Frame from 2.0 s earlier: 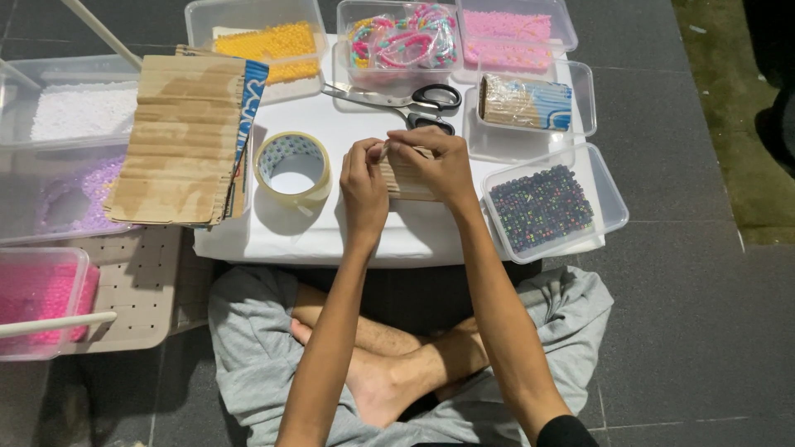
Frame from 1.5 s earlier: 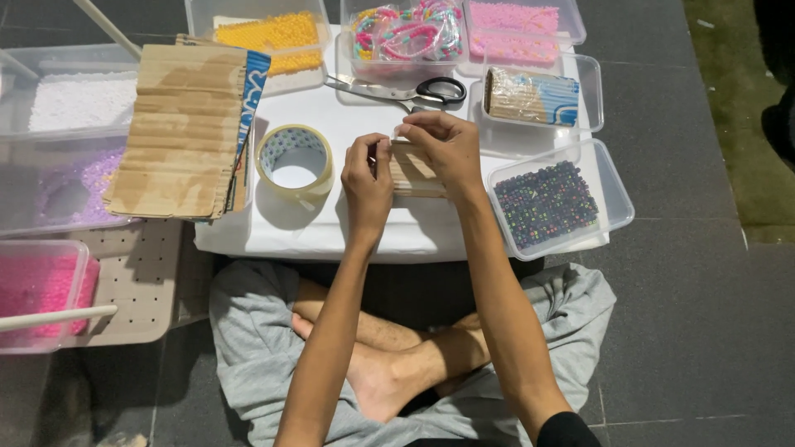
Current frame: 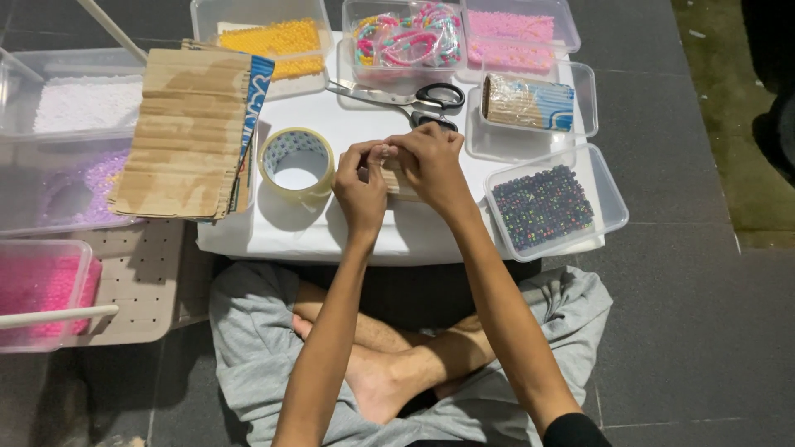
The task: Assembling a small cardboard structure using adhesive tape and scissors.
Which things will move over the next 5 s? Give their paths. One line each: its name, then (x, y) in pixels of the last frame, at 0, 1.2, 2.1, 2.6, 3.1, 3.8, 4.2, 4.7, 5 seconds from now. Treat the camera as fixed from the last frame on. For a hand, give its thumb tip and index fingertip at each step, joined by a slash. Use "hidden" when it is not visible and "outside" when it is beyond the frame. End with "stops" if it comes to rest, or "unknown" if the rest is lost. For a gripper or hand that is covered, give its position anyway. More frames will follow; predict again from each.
small folded cardboard piece: (402, 178) (418, 164) (424, 164) stops
roll of clear adhesive tape: (297, 166) (297, 166) (305, 161) (354, 163) (354, 174) (360, 174) stops
left hand: (380, 146)/(386, 148) (407, 160)/(403, 135) (301, 207)/(338, 191) (345, 162)/(346, 160) (352, 145)/(342, 157) (367, 180)/(367, 136) (367, 178)/(366, 171) (368, 179)/(359, 158) (369, 178)/(375, 166)
right hand: (392, 148)/(384, 143) (392, 147)/(384, 141) (417, 183)/(402, 177) (354, 191)/(358, 183) (352, 208)/(360, 199) (362, 197)/(365, 186) (363, 197)/(367, 179) (361, 198)/(368, 176) (360, 199)/(365, 185)

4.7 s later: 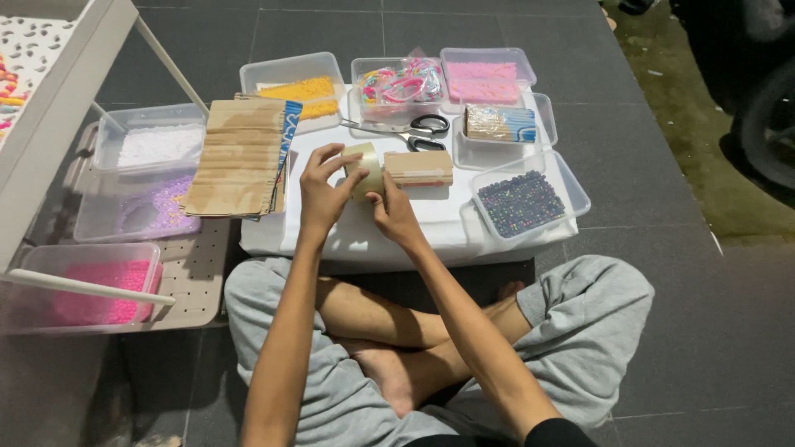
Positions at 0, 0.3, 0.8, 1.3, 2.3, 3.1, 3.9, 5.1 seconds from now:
roll of clear adhesive tape: (363, 171) (364, 171) (367, 169) (366, 165) (362, 167) (357, 153) (352, 146) (357, 154)
black-handled scissors: (401, 132) (401, 132) (401, 132) (401, 132) (401, 132) (406, 130) (412, 118) (410, 132)
left hand: (369, 171)/(361, 155) (370, 171)/(374, 159) (375, 165)/(374, 152) (355, 129)/(367, 131) (360, 117)/(363, 106) (369, 120)/(367, 105) (349, 114)/(347, 99) (358, 121)/(356, 113)
right hand: (365, 192)/(370, 177) (364, 192)/(368, 183) (368, 189)/(373, 181) (364, 185)/(372, 179) (365, 196)/(367, 172) (428, 133)/(419, 117) (432, 130)/(417, 95) (438, 167)/(418, 122)

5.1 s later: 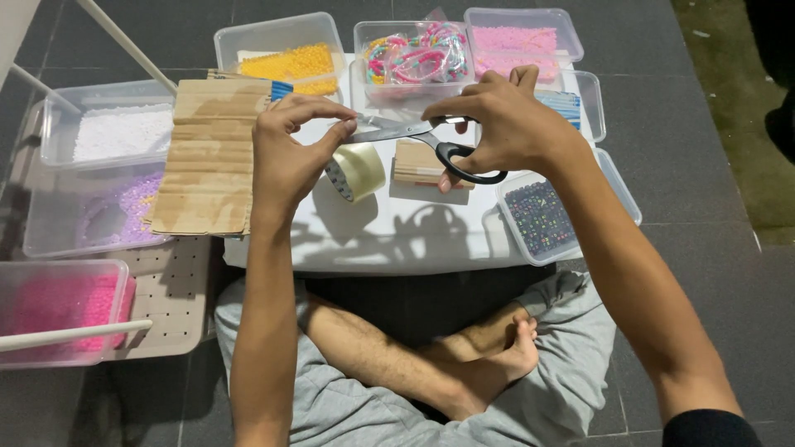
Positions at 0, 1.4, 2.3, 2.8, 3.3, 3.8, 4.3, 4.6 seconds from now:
roll of clear adhesive tape: (354, 171) (364, 143) (317, 156) stops
black-handled scissors: (420, 130) (435, 140) (433, 111) (396, 118) stops
left hand: (355, 127)/(353, 117) (303, 115)/(370, 118) (367, 169)/(331, 128) (389, 178)/(369, 171) (421, 171)/(405, 173) (412, 154)/(397, 119) (416, 182)/(400, 157) (417, 191)/(383, 143)
right hand: (455, 181)/(431, 122) (451, 160)/(446, 128) (457, 133)/(447, 97) (428, 134)/(410, 110) (422, 165)/(427, 168) (433, 136)/(433, 130) (412, 128)/(413, 123) (415, 134)/(420, 127)

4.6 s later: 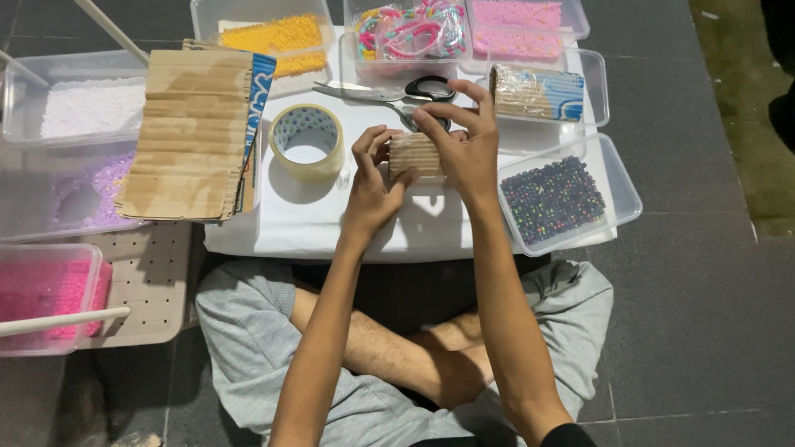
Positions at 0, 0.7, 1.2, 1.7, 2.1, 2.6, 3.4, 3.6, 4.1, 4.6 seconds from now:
small folded cardboard piece: (420, 159) (421, 162) (422, 159) (417, 165) (418, 165) (416, 171) (411, 168) (408, 167) (405, 171) (407, 174)
left hand: (416, 179)/(381, 127) (421, 177)/(381, 127) (422, 177)/(384, 127) (417, 180)/(381, 132) (423, 180)/(404, 144) (421, 179)/(410, 166) (404, 174)/(401, 149) (401, 171)/(401, 151) (403, 171)/(395, 161) (398, 162)/(392, 173)
right hand: (415, 118)/(421, 111) (416, 136)/(421, 127) (417, 139)/(426, 126) (418, 148)/(409, 141) (427, 154)/(415, 152) (418, 173)/(412, 161) (412, 161)/(400, 150) (411, 161)/(394, 157) (414, 159)/(401, 145) (418, 162)/(395, 129)

